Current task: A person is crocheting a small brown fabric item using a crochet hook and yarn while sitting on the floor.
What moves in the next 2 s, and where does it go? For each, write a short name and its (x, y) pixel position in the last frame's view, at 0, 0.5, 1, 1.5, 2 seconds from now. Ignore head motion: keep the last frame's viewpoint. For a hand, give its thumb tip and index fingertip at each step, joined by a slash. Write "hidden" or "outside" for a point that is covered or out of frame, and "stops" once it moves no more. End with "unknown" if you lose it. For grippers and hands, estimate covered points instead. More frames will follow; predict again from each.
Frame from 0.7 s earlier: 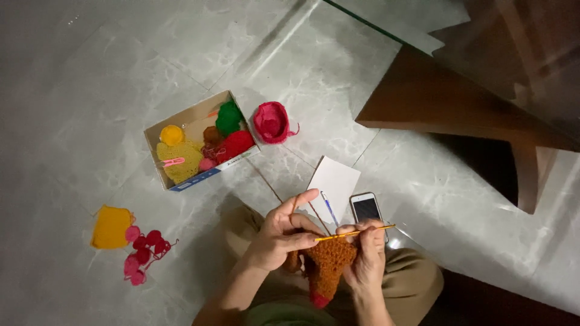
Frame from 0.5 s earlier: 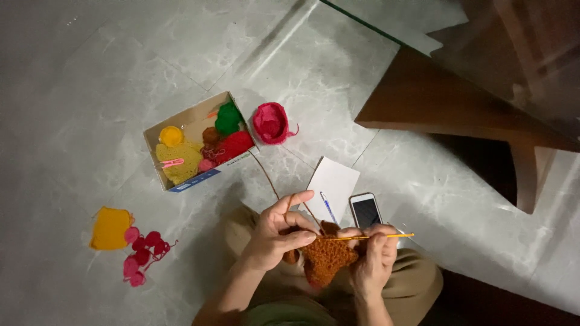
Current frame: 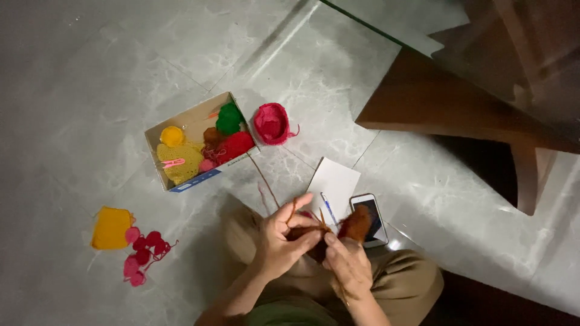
brown crocheted piece: (328, 237) (323, 249) (322, 249) (314, 248) (323, 263)
gold crochet hook: (334, 256) (372, 263) (340, 247) (375, 248) (351, 254)
left hand: (318, 239)/(312, 197) (312, 242)/(314, 217) (327, 249)/(311, 190) (313, 244)/(316, 203) (323, 253)/(317, 191)
right hand: (327, 256)/(329, 251) (384, 270)/(380, 263) (340, 256)/(338, 248) (389, 247)/(379, 245) (348, 259)/(345, 248)

